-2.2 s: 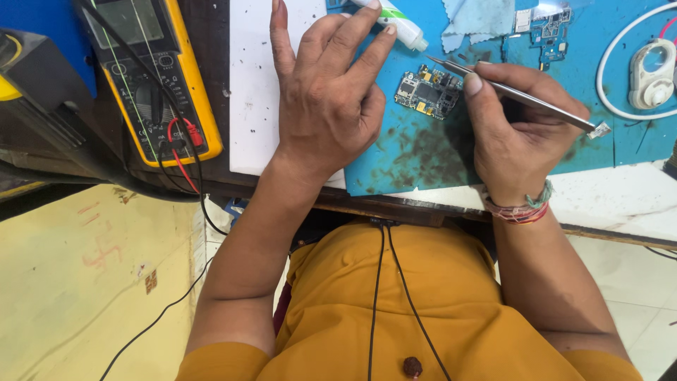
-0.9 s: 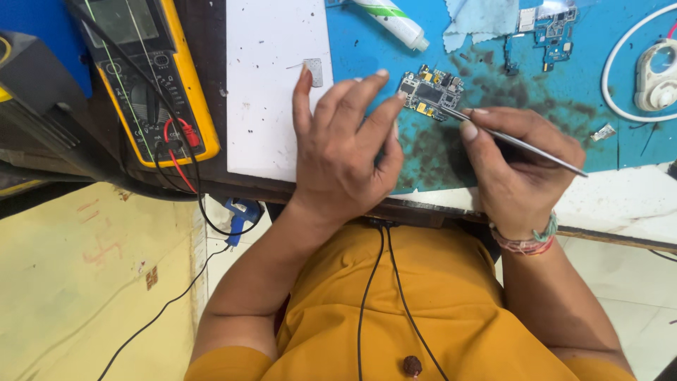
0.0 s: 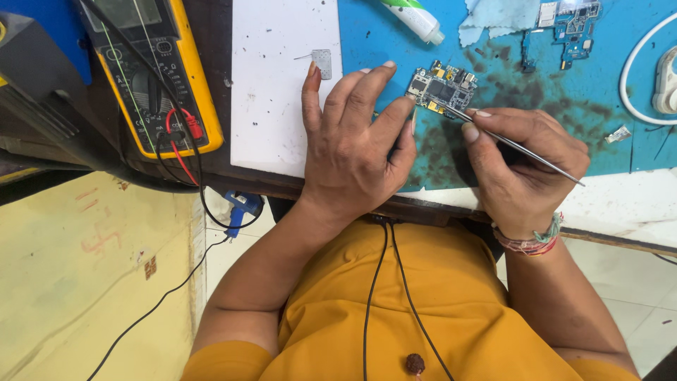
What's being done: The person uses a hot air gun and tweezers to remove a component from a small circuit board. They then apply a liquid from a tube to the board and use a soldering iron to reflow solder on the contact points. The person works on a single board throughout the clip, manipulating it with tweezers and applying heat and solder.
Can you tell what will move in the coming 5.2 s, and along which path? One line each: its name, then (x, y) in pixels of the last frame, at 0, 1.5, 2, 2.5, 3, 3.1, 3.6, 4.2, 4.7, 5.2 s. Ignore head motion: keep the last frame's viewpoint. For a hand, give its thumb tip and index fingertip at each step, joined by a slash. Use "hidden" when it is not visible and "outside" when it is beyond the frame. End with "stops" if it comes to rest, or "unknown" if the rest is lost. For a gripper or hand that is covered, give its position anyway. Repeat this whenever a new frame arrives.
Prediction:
metal tweezers: (510, 144) (508, 144) (507, 143) (579, 125) outside (671, 73) stops
small circuit board with yellow patches: (441, 90) (439, 91) (440, 90) (446, 101) (446, 101) (446, 101) (446, 101) (446, 101) (446, 101) (434, 110)
dark grey soldering iron: hidden hidden hidden hidden hidden hidden outside (521, 142) (627, 102) (570, 134)
left hand: (411, 124)/(405, 104) (410, 124)/(405, 103) (410, 124)/(405, 103) (408, 127)/(404, 98) (405, 151)/(404, 108) (362, 128)/(348, 77) outside (477, 235)/(489, 168) (460, 189)/(437, 125) (463, 160)/(408, 65)
right hand: (470, 124)/(480, 114) (470, 126)/(477, 117) (470, 126)/(479, 116) (547, 110)/(576, 85) (614, 128)/outside (613, 122)/outside (600, 135)/(657, 112) (483, 177)/(519, 138) (614, 136)/(638, 74) (571, 144)/(588, 111)

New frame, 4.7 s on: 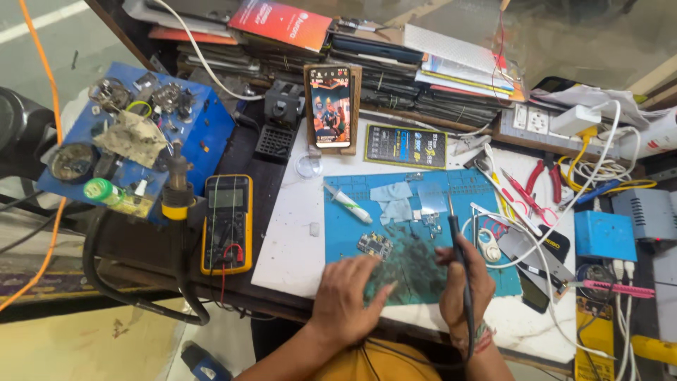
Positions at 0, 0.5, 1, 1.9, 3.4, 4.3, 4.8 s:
dark grey soldering iron: (459, 249) (451, 271) (444, 285) (431, 295) (430, 293) (431, 294) (450, 294)
left hand: (395, 298)/(379, 260) (396, 284)/(361, 229) (379, 279)/(369, 232) (378, 277)/(372, 226) stops
right hand: (457, 263)/(461, 238) (452, 276)/(456, 259) (435, 281)/(440, 268) (406, 278)/(413, 276) (404, 276)/(411, 274) (405, 276)/(412, 275) (429, 272)/(436, 275)

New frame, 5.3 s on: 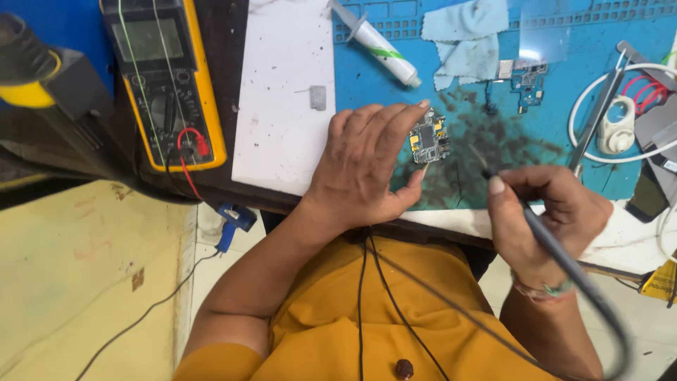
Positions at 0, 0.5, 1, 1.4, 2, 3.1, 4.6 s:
dark grey soldering iron: (532, 221) (490, 206) (486, 203) (486, 203) (487, 203) (488, 202) (510, 221)
left hand: (417, 173)/(420, 103) (416, 176)/(417, 103) (415, 177)/(417, 104) (416, 176)/(416, 105) (417, 176)/(417, 105) (417, 176)/(417, 104) (419, 172)/(407, 109)
right hand: (495, 179)/(504, 181) (453, 174)/(467, 176) (448, 171)/(459, 169) (448, 172)/(461, 170) (448, 171)/(459, 169) (450, 171)/(461, 171) (485, 191)/(491, 190)

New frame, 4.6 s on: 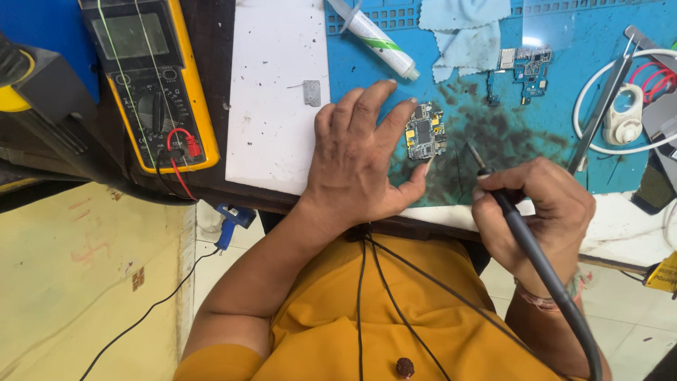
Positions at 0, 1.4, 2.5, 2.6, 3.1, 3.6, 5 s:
small circuit board with yellow patches: (425, 131) (408, 136) stops
dark grey soldering iron: (514, 219) (479, 197) stops
left hand: (420, 169)/(407, 104) (407, 169)/(390, 125) stops
right hand: (488, 188)/(494, 187) (441, 166)/(458, 163) stops

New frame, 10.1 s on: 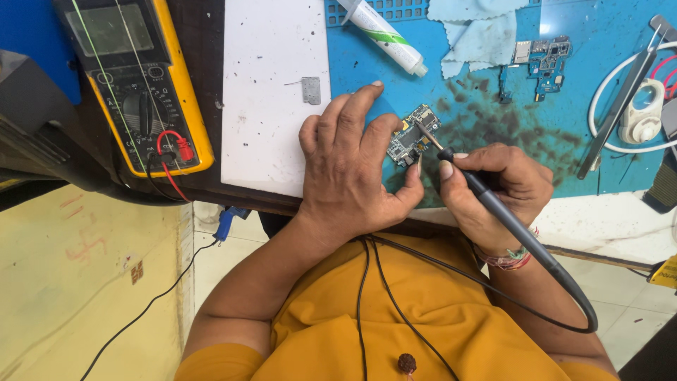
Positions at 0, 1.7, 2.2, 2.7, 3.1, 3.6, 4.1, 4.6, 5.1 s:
dark grey soldering iron: (489, 199) (490, 200) (490, 201) (490, 200) (489, 200) (490, 201) (489, 200) (495, 201) (573, 215)
left hand: (413, 170)/(393, 122) (413, 170)/(393, 124) (413, 170)/(393, 123) (413, 170)/(393, 123) (413, 170)/(393, 123) (414, 171)/(394, 124) (414, 170)/(394, 125) (415, 169)/(395, 122) (413, 179)/(390, 139)
right hand: (448, 165)/(463, 162) (448, 166)/(464, 164) (450, 166)/(463, 167) (450, 167)/(464, 164) (450, 166)/(466, 164) (450, 166)/(466, 164) (450, 165)/(463, 164) (457, 163)/(472, 167) (548, 166)/(562, 175)

